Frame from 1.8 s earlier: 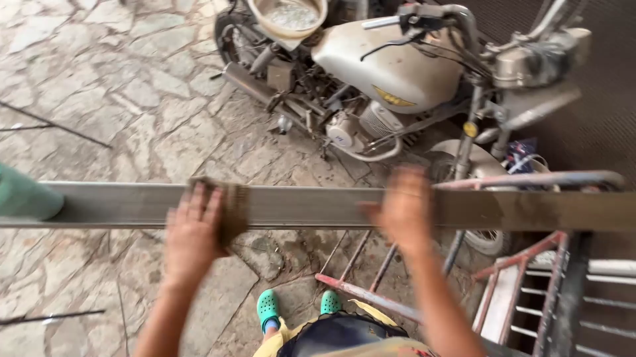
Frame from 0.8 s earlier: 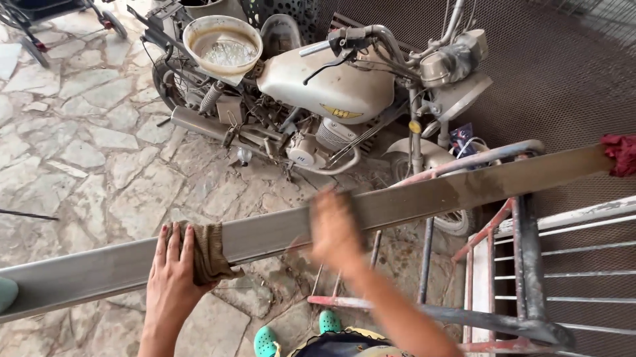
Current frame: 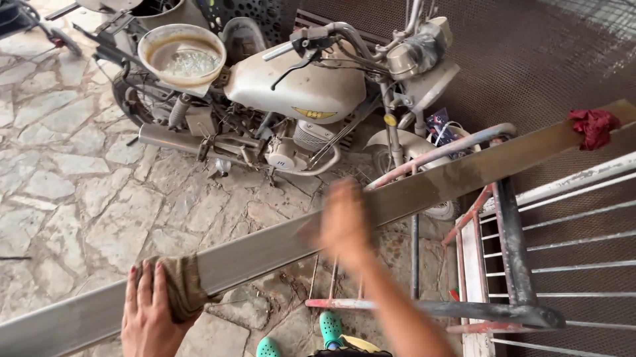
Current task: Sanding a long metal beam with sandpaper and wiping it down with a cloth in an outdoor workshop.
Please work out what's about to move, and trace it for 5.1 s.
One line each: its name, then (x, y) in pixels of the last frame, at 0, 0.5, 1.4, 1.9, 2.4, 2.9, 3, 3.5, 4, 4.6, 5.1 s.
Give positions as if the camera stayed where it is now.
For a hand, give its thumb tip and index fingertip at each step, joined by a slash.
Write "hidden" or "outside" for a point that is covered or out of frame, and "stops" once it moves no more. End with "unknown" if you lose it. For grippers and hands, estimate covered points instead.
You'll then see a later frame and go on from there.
black sandpaper sheet: (348, 216) (331, 248) (336, 222) (325, 228) (343, 229) (303, 247) (304, 236) (336, 219) (330, 214) (341, 228) (318, 247)
right hand: (317, 235)/(335, 180) (284, 304)/(304, 230) (299, 271)/(307, 206) (293, 283)/(295, 216) (318, 282)/(310, 219) (270, 309)/(265, 239) (268, 288)/(271, 224) (297, 263)/(311, 197) (304, 241)/(302, 188) (326, 265)/(318, 205) (278, 301)/(291, 230)

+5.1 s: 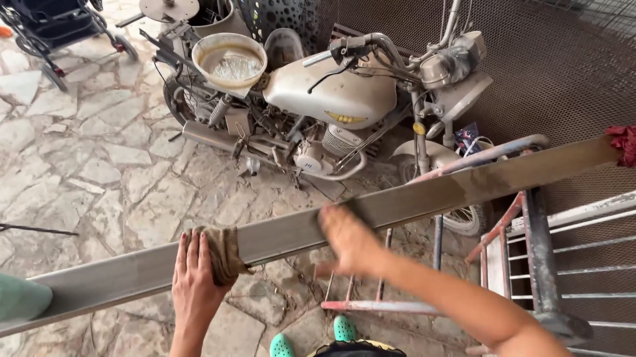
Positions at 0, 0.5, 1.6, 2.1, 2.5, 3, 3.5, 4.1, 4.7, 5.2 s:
black sandpaper sheet: (347, 227) (397, 220) (378, 237) (353, 235) (324, 246) (390, 213) (342, 231) (425, 225) (496, 249) (524, 277)
olive-brown cloth: (219, 255) (218, 252) (216, 256) (218, 256) (219, 257) (217, 260) (219, 259) (220, 259) (410, 208) (302, 237)
left hand: (236, 271)/(202, 234) (236, 272)/(200, 234) (235, 276)/(199, 238) (236, 279)/(200, 239) (237, 276)/(202, 238) (235, 282)/(199, 240) (235, 284)/(197, 240) (231, 285)/(202, 237) (393, 218)/(417, 192) (290, 256)/(281, 220)
right hand: (308, 269)/(322, 212) (356, 238)/(387, 193) (332, 244)/(374, 207) (337, 264)/(346, 212) (277, 277)/(311, 219) (345, 222)/(385, 186) (296, 258)/(326, 205) (395, 243)/(410, 207) (483, 260)/(486, 248) (565, 266)/(551, 234)

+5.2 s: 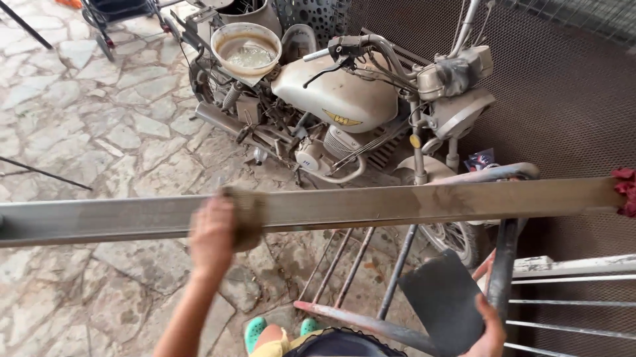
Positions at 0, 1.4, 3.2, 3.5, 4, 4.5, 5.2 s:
black sandpaper sheet: (444, 302) (177, 335) outside outside outside outside outside
olive-brown cloth: (238, 218) (230, 231) stops
left hand: (230, 236)/(228, 199) outside/(144, 350) (69, 345)/(70, 331) (66, 337)/(51, 323) (44, 326)/(28, 311) (45, 332)/(29, 316) (40, 334)/(26, 318)
right hand: (483, 297)/(488, 264) (209, 337)/(207, 308) outside outside outside outside outside

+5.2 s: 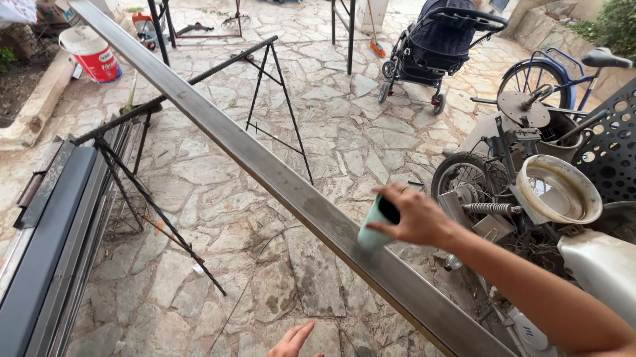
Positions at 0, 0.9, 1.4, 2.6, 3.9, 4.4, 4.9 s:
black sandpaper sheet: (390, 209) (413, 192) (394, 191) (354, 216) (459, 186) outside outside
green plastic cup: (380, 223) (415, 212) (394, 212) (350, 223) (356, 217) (356, 217) hidden
left hand: (325, 351)/(316, 320) (320, 355)/(312, 322) (316, 351)/(308, 319) (309, 342)/(301, 312) (305, 356)/(308, 323) outside outside
right hand: (369, 229)/(371, 195) (391, 207)/(402, 177) (374, 208)/(383, 179) (332, 209)/(349, 185) (497, 187)/(504, 182) outside outside

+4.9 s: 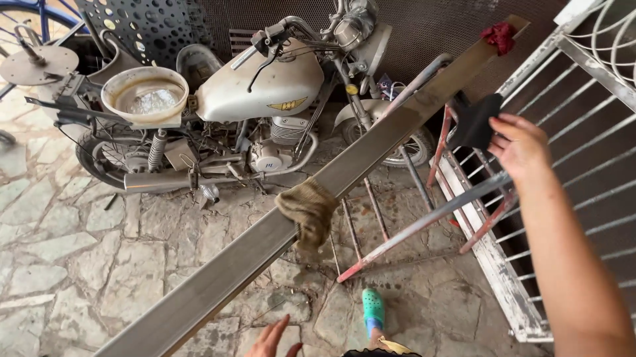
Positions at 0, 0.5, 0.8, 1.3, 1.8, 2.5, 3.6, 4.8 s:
black sandpaper sheet: (475, 123) (388, 138) (382, 135) (418, 110) (373, 143) (360, 157) (387, 131) (411, 122)
left hand: (304, 345)/(291, 313) (338, 260)/(322, 240) (322, 227)/(301, 213) (313, 189)/(291, 182) (314, 189)/(292, 180) (306, 193)/(291, 184) (308, 195)/(292, 182) (303, 191)/(289, 183)
right hand: (490, 124)/(497, 114) (410, 152)/(403, 156) (365, 141)/(363, 116) (394, 124)/(406, 96) (353, 159)/(353, 134) (331, 185)/(343, 141) (362, 145)/(372, 114) (390, 145)/(391, 109)

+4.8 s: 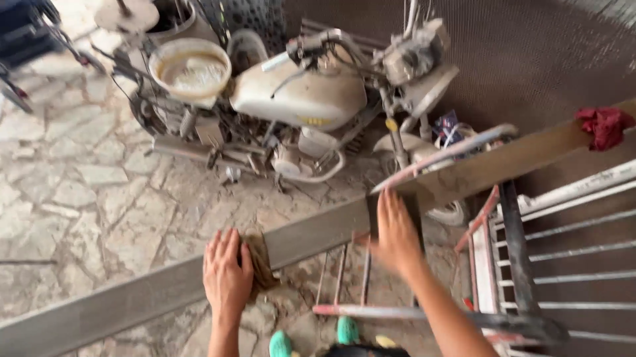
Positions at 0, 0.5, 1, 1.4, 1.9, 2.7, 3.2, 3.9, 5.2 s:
black sandpaper sheet: (396, 220) (368, 210) (315, 237) (313, 234) (304, 270) (328, 240) (303, 270) (329, 219) (303, 253)
left hand: (244, 246)/(236, 230) (244, 248)/(233, 232) (245, 249)/(234, 233) (259, 269)/(241, 245) (267, 289)/(237, 245) (266, 288)/(234, 246) (263, 288)/(236, 246) (271, 287)/(235, 246) (259, 290)/(234, 246)
right hand: (355, 240)/(381, 192) (318, 230)/(352, 182) (275, 281)/(299, 214) (275, 280)/(293, 212) (268, 331)/(276, 254) (311, 258)/(312, 210) (261, 317)/(284, 244) (283, 245)/(313, 196) (257, 298)/(278, 233)

